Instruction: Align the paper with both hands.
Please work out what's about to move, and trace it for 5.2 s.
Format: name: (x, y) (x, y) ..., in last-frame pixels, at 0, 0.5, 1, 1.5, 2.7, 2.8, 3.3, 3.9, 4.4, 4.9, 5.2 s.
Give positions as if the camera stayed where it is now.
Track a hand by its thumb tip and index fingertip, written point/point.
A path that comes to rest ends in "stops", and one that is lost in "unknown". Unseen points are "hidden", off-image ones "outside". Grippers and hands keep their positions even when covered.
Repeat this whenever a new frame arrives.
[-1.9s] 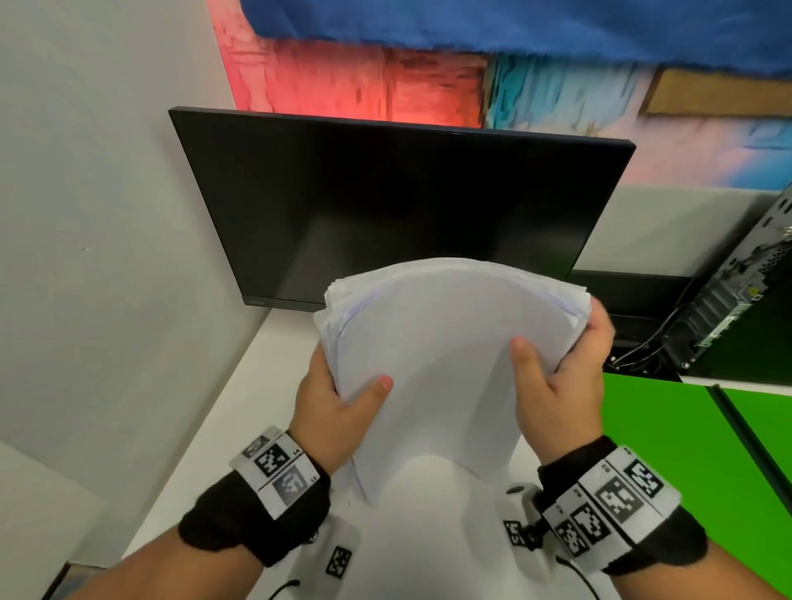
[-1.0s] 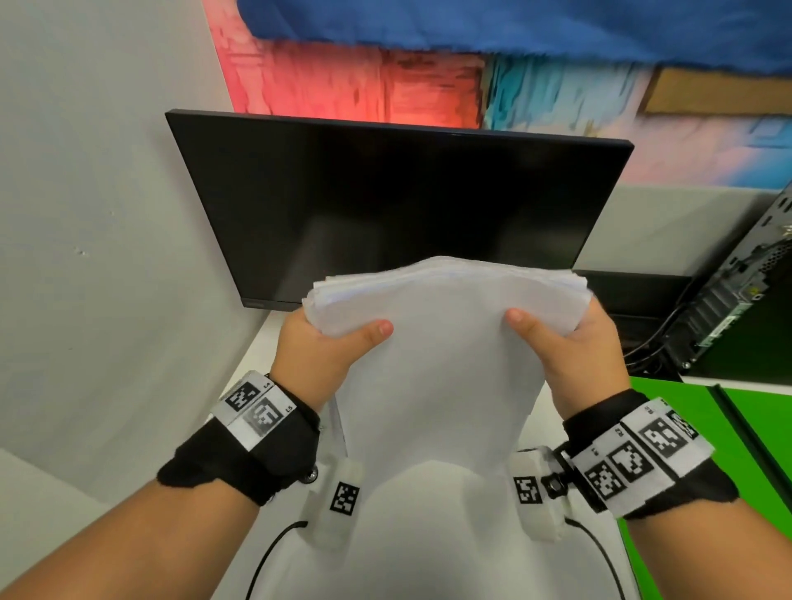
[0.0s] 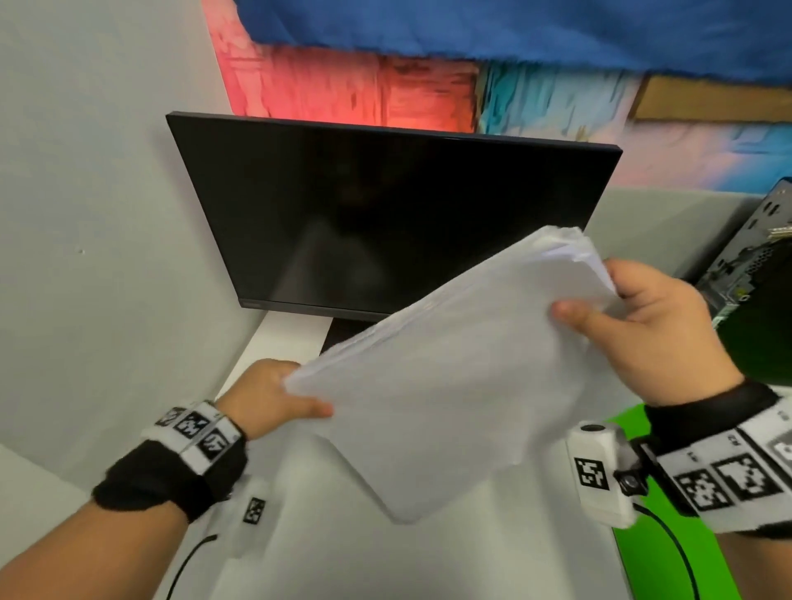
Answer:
stack of white paper: (455, 377) (420, 344) (423, 342) (411, 347) (414, 385) (412, 390) (410, 395) (409, 399) (413, 398) (405, 386) (410, 405)
left hand: (345, 416)/(324, 394) (280, 346)/(278, 311) (295, 388)/(305, 354) (320, 381)/(301, 364) (319, 380)/(303, 346) (332, 388)/(314, 363) (281, 334)/(288, 329) (285, 340)/(297, 342) (320, 369)/(311, 352) (327, 397)/(307, 373) (346, 364)/(276, 267)
right hand: (542, 302)/(553, 294) (548, 300)/(559, 281) (533, 355)/(532, 320) (500, 376)/(511, 355) (498, 386)/(519, 339) (507, 402)/(506, 365) (527, 349)/(516, 350) (535, 331)/(528, 347) (504, 391)/(508, 358) (486, 396)/(496, 386) (489, 381)/(481, 370)

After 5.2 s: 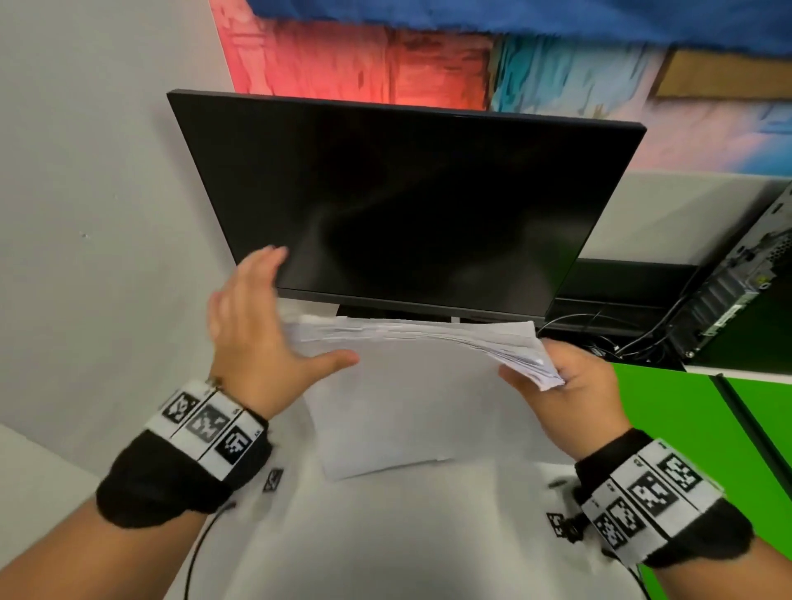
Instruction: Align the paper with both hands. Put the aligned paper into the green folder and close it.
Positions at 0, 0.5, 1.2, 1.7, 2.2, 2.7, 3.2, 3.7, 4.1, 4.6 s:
stack of white paper: (421, 393) (450, 376) (461, 357) (453, 352) (450, 372) (501, 347) outside outside (746, 512) (574, 499)
green folder: (728, 445) (728, 445) (728, 445) (728, 445) (728, 445) (728, 445) (728, 445) outside outside (542, 527)
left hand: (355, 351)/(283, 251) (377, 319)/(375, 324) (401, 327)/(362, 242) (411, 315)/(402, 283) (399, 358)/(381, 343) (437, 322)/(435, 305) (637, 402)/(592, 384) (635, 452)/(616, 465) (580, 447)/(563, 425) (381, 441)/(391, 416)
right hand: (501, 370)/(493, 358) (583, 351)/(567, 316) (545, 293)/(611, 243) (490, 324)/(515, 297) (494, 359)/(516, 337) (550, 435)/(546, 392) outside outside outside (624, 527)/(621, 510)

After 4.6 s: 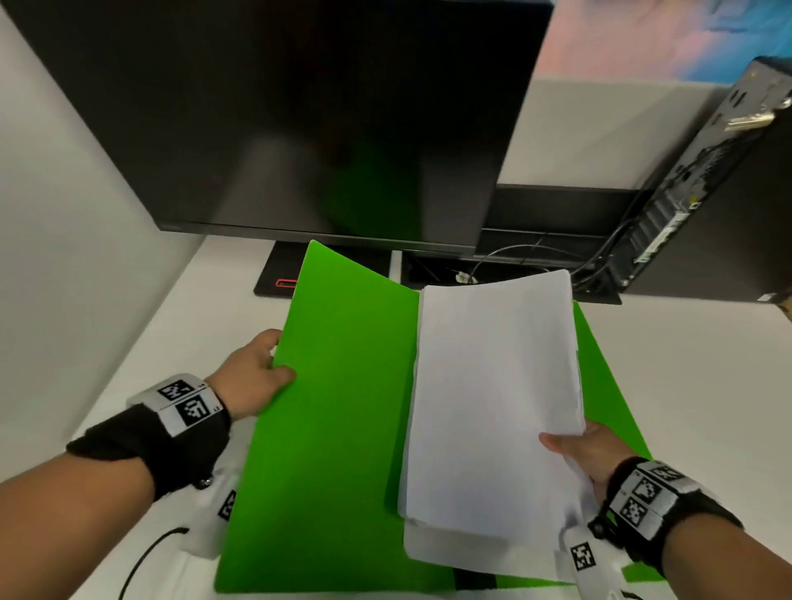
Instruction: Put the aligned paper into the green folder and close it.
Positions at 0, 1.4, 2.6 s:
green folder: (408, 439) (519, 466) (473, 413)
left hand: (294, 373)/(303, 348) (423, 342)/(414, 348) (390, 410)/(375, 389)
right hand: (536, 442)/(537, 428) (599, 429)/(597, 448) (553, 415)/(555, 412)

